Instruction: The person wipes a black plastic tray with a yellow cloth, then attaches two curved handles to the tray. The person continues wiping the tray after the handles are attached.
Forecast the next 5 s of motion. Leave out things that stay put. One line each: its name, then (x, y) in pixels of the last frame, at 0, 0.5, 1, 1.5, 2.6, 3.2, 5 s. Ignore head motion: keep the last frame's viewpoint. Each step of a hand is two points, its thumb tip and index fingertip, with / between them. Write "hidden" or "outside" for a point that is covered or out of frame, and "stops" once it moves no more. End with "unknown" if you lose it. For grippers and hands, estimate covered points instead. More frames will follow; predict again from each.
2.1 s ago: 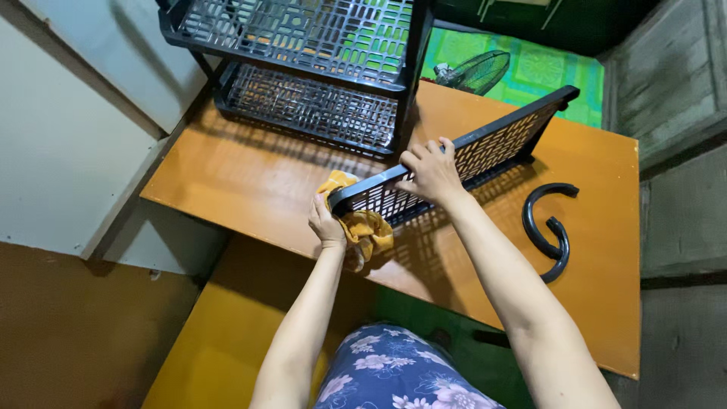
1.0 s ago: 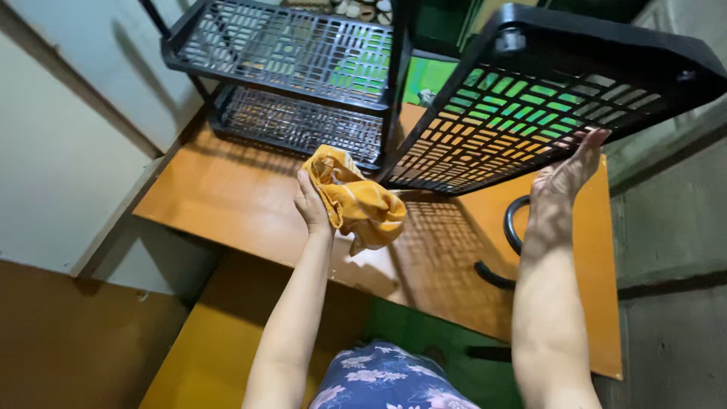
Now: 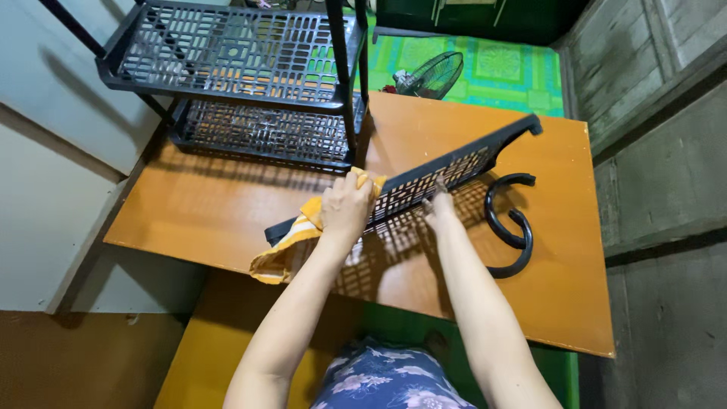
black plastic slotted tray: (409, 195) (406, 193) (428, 178) (416, 185) (397, 186) (393, 186) (389, 186)
yellow striped cloth: (312, 222) (349, 184) (377, 192) (317, 189) (345, 200) (469, 132) (404, 153)
left hand: (372, 192)/(367, 185) (354, 167)/(337, 134) (303, 190)/(302, 196) (299, 186)/(301, 179) (305, 188)/(303, 181) (328, 191)/(310, 196) (330, 192)/(312, 203)
right hand: (441, 172)/(428, 178) (348, 214)/(358, 171) (399, 167)/(399, 160) (300, 221)/(300, 196) (303, 199)/(306, 189) (465, 119)/(465, 116) (395, 156)/(398, 150)

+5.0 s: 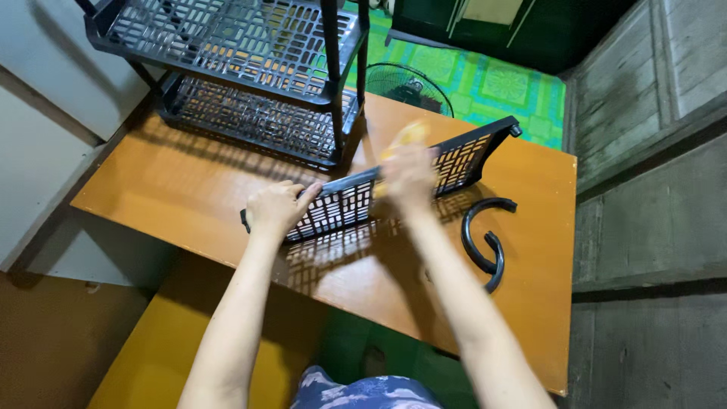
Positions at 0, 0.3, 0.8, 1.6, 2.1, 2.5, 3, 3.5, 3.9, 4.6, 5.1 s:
black plastic slotted tray: (381, 190) (391, 196) (389, 199) (378, 192) (390, 190) (389, 190) (377, 176) (383, 177) (380, 171) (389, 170) (380, 181)
yellow striped cloth: (400, 159) (374, 193) (494, 150) (393, 161) (351, 189) (279, 210) (320, 187) (327, 182) (271, 211) (368, 163) (423, 146)
left hand: (320, 187)/(300, 196) (321, 191)/(301, 197) (321, 195)/(302, 201) (316, 189)/(304, 193) (275, 229)/(253, 215) (260, 227)/(257, 208) (262, 228)/(258, 215) (264, 229)/(258, 211) (267, 230)/(261, 212) (339, 210)/(323, 171) (323, 187)/(325, 186)
right hand: (391, 160)/(394, 155) (374, 199)/(382, 162) (518, 139)/(523, 127) (408, 174)/(403, 153) (370, 183)/(360, 167) (299, 211)/(286, 191) (340, 181)/(327, 169) (343, 183)/(335, 167) (296, 206)/(287, 194) (383, 159)/(378, 149) (441, 135)/(436, 127)

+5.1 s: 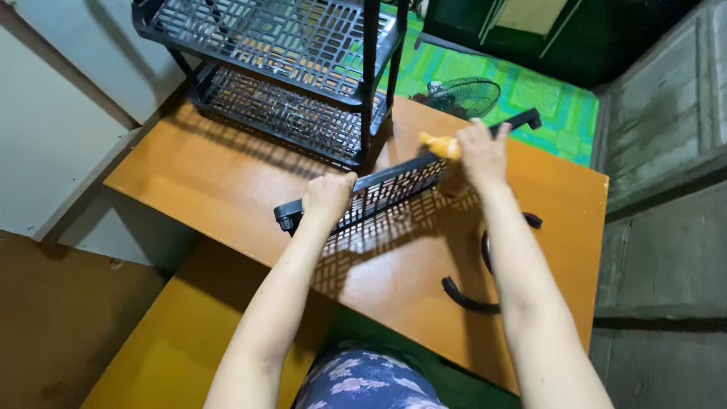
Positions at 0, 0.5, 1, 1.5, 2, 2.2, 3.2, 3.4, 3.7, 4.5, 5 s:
black plastic slotted tray: (403, 184) (401, 184) (403, 182) (404, 200) (404, 202) (401, 201) (398, 199) (395, 197) (394, 201) (394, 198) (391, 184)
yellow striped cloth: (448, 153) (455, 151) (375, 177) (488, 169) (508, 167) (495, 169) (472, 164) (473, 162) (494, 179) (497, 172) (392, 185)
left hand: (346, 186)/(348, 185) (340, 183)/(344, 184) (337, 184)/(343, 181) (333, 191)/(341, 191) (329, 193)/(335, 192) (327, 190)/(332, 190) (325, 188)/(331, 188) (327, 188)/(331, 189) (325, 190)/(329, 192) (324, 188)/(328, 189) (354, 190)/(331, 187)
right hand: (467, 144)/(463, 135) (464, 159)/(466, 136) (389, 171)/(381, 160) (507, 171)/(502, 153) (531, 163)/(529, 150) (517, 160)/(513, 151) (494, 154)/(488, 145) (495, 174)/(488, 146) (525, 190)/(527, 162) (551, 141)/(540, 148) (373, 198)/(394, 180)

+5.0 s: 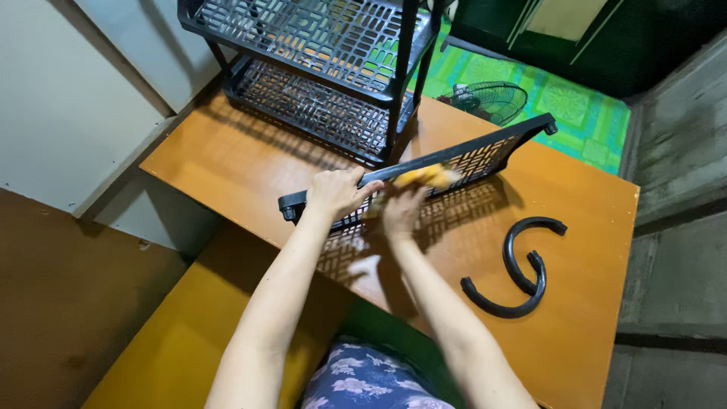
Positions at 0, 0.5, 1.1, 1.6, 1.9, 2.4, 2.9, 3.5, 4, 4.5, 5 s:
black plastic slotted tray: (418, 180) (418, 182) (424, 170) (425, 168) (427, 170) (426, 170) (416, 173) (421, 172) (412, 204) (404, 209) (415, 205)
yellow striped cloth: (418, 182) (451, 185) (355, 222) (370, 232) (451, 223) (401, 209) (474, 177) (459, 220) (502, 232) (484, 231) (412, 222)
left hand: (382, 183)/(359, 179) (381, 174)/(364, 178) (374, 164)/(365, 169) (372, 163)/(363, 169) (375, 164)/(364, 171) (372, 164)/(362, 171) (370, 168)/(359, 174) (354, 179)/(361, 175) (373, 247)/(381, 226) (365, 254)/(364, 229) (317, 246)/(306, 232)
right hand: (398, 193)/(420, 176) (453, 171)/(470, 162) (319, 224)/(326, 207) (353, 231)/(339, 227) (442, 200)/(453, 187) (383, 209)/(386, 188) (495, 153)/(503, 147) (475, 215)/(487, 201) (511, 231)/(534, 216) (495, 223)/(512, 204) (398, 233)/(387, 224)

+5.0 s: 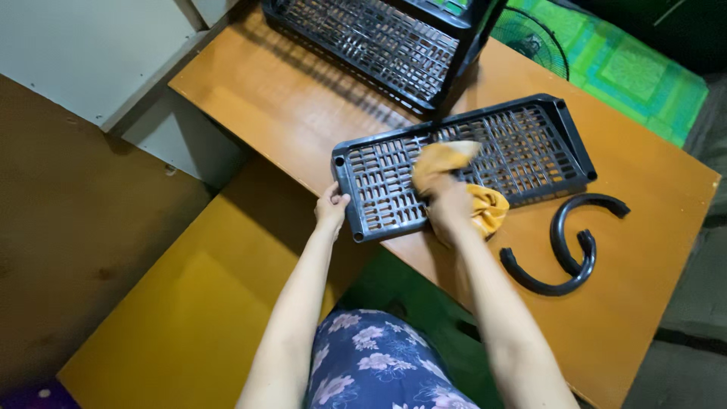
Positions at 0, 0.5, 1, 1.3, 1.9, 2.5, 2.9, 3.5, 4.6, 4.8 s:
yellow striped cloth: (458, 184) (404, 178) (408, 176) (414, 197) (488, 205) (494, 193) (504, 196) (662, 220) (652, 223) (652, 223)
black curved handle: (565, 287) (565, 287) (565, 287) (565, 287) (565, 287) (565, 287) (565, 287) (565, 287) (561, 307) (587, 328)
left hand: (350, 197)/(339, 181) (353, 204)/(340, 183) (353, 203)/(339, 183) (353, 201)/(338, 179) (433, 198)/(422, 172) (435, 199)/(426, 174) (430, 200)/(419, 173) (428, 203)/(418, 175) (468, 225)/(490, 210) (461, 229)/(487, 216)
right hand: (440, 195)/(430, 184) (362, 183)/(356, 161) (364, 181)/(350, 164) (383, 215)/(366, 205) (456, 209)/(446, 195) (457, 184)/(457, 161) (520, 184)/(528, 160) (648, 225)/(679, 212) (574, 290)/(596, 284) (597, 293)/(612, 284)

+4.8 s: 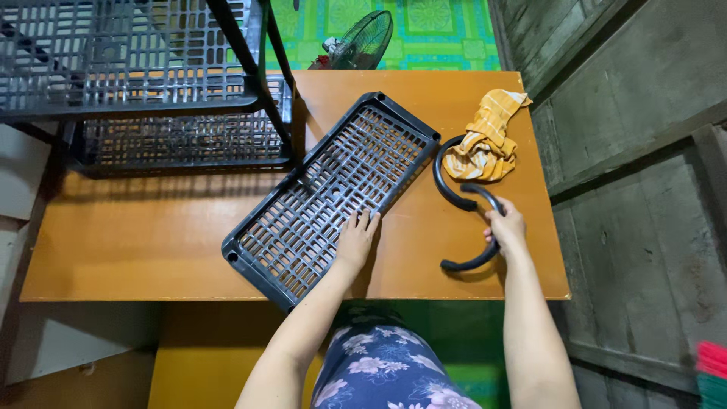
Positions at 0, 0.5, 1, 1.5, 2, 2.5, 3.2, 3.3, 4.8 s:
black plastic slotted tray: (332, 199) (324, 213) (307, 226) (312, 224) (299, 230) (304, 227) stops
black curved handle: (492, 250) (474, 235) (458, 240) (451, 225) (460, 218) (446, 194) (424, 183) (424, 184) (428, 178)
left hand: (365, 235)/(376, 212) (348, 258)/(365, 237) (342, 258)/(339, 245) (334, 271)/(344, 248) (364, 239)/(353, 214) (379, 234)/(370, 211) stops
right hand: (488, 213)/(494, 199) (481, 200)/(480, 195) (459, 203)/(456, 193) (439, 191)/(438, 186) (438, 175)/(438, 178) (419, 159)/(425, 154) (401, 162)/(414, 158) (404, 162)/(416, 159) (423, 185)/(429, 193)

